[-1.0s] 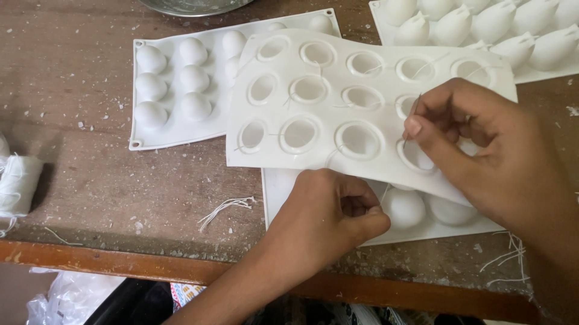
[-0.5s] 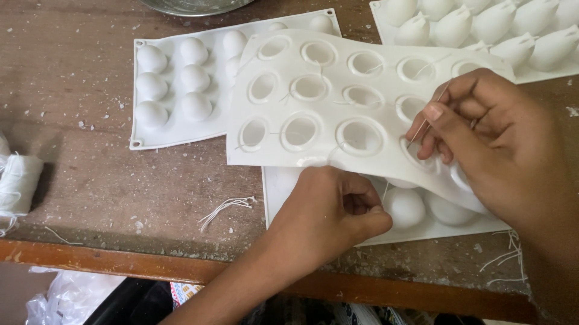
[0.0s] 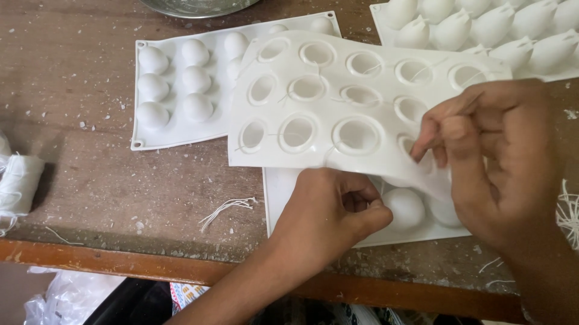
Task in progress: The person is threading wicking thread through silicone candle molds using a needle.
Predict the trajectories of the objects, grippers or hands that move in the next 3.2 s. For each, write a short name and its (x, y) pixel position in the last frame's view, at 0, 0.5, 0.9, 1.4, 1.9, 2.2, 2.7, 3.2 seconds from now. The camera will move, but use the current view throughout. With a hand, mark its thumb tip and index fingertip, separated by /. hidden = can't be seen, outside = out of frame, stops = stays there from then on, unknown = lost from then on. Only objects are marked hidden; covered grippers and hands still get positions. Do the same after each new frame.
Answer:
white silicone mold with open round cavities: (362, 104) (361, 101) (354, 104) (348, 111) (360, 110) (363, 115) (357, 110) (354, 108)
thin metal needle: (450, 123) (471, 86) (426, 148) (391, 194) (394, 185) (426, 167) hidden hidden
left hand: (383, 214)/(375, 215) (375, 207)/(376, 201) (360, 214)/(351, 210) (355, 184)/(350, 175) (352, 182)/(360, 170) (362, 186)/(383, 152) (370, 184)/(389, 155) (369, 183)/(385, 153)
right hand: (457, 118)/(462, 106) (492, 99)/(480, 100) (419, 168)/(406, 157) (405, 194)/(395, 176) (401, 184)/(403, 174) (419, 175)/(419, 158) (419, 155)/(424, 149) (418, 152)/(420, 145)

